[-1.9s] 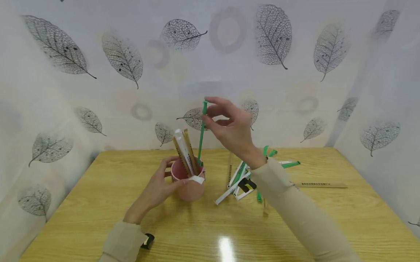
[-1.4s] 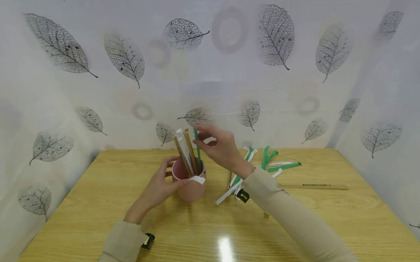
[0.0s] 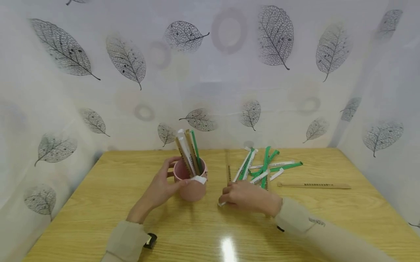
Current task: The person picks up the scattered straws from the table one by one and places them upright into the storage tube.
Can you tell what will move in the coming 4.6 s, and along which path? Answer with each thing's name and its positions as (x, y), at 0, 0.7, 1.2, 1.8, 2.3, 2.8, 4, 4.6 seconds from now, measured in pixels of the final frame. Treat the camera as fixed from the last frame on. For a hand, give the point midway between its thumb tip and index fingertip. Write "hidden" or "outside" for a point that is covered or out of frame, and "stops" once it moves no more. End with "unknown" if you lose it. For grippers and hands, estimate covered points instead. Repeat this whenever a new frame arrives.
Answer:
white wrapped straw: (248, 183) (264, 186) (251, 155) (216, 135) (198, 143) (200, 155) stops
right hand: (224, 204) (225, 201) (236, 149) (216, 114) (196, 126) (198, 145) (234, 184) (234, 185)

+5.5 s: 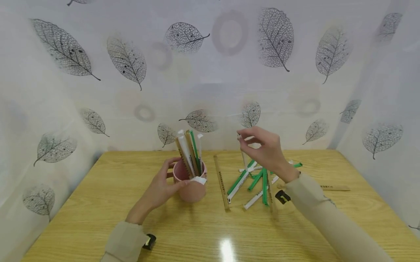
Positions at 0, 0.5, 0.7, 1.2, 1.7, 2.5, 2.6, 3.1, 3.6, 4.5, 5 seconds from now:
white wrapped straw: (244, 156) (229, 140) (218, 137) (198, 147) (200, 156) hidden hidden hidden hidden hidden hidden
brown wrapped straw: (221, 183) (221, 183) (221, 183) (221, 183) (221, 183) (221, 183) (221, 183) (225, 181) (234, 179) (231, 160) (220, 147)
right hand: (240, 139) (230, 118) (222, 112) (200, 125) (201, 145) (216, 176) (220, 190) (231, 211) (229, 211) (230, 144) (222, 125)

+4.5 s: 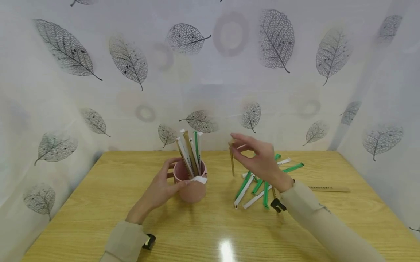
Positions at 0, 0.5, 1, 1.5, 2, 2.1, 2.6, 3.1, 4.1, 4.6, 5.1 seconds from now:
brown wrapped straw: (232, 159) (221, 146) (205, 141) (201, 153) (202, 160) (203, 160) (192, 166) stops
white wrapped straw: (245, 188) (245, 188) (245, 188) (245, 188) (245, 188) (245, 188) (245, 188) (251, 178) (247, 175) (244, 160) (230, 146)
right hand: (231, 144) (223, 126) (209, 118) (202, 137) (202, 150) (203, 149) (218, 166) (235, 205) (235, 180) (240, 143) (230, 124)

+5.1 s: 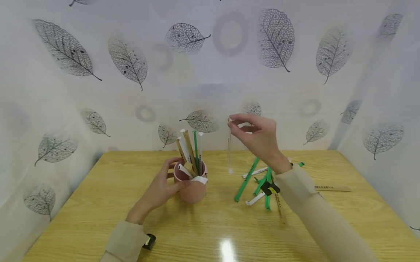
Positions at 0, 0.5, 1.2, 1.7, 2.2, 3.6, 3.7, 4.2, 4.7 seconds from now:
white wrapped straw: (230, 146) (208, 142) (201, 157) stops
white wrapped straw: (261, 195) (261, 195) (261, 195) (261, 195) (261, 195) (274, 182) (271, 182) (265, 177) (256, 166)
right hand: (230, 123) (212, 117) (200, 146) (206, 146) (235, 178) (248, 195) (247, 193) (249, 177) (253, 150)

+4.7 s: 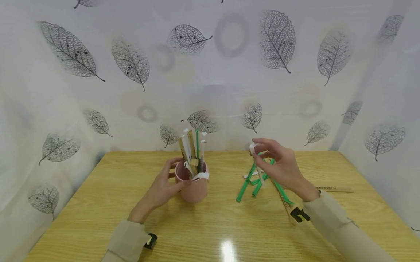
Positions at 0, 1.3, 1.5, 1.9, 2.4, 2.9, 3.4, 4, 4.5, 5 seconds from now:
white wrapped straw: (257, 166) (207, 141) (206, 145) (204, 154) stops
green wrapped straw: (276, 183) (276, 183) (276, 183) (276, 183) (276, 183) (276, 183) (276, 183) (273, 176) (271, 170) (258, 156)
right hand: (254, 151) (211, 121) (208, 127) (205, 140) (205, 150) (217, 142) (251, 147) (258, 154) (258, 148) (251, 127)

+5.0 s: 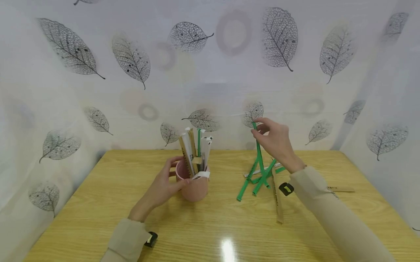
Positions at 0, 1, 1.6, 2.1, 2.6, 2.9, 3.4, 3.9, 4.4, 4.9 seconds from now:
green wrapped straw: (260, 155) (211, 138) (205, 148) (205, 157) (204, 160) (194, 162) stops
green wrapped straw: (265, 176) (265, 176) (265, 176) (265, 176) (265, 176) (265, 176) (265, 176) (271, 169) (272, 171) (262, 165)
right hand: (253, 126) (217, 111) (206, 131) (205, 147) (207, 149) (223, 153) (256, 189) (257, 191) (252, 188) (249, 160)

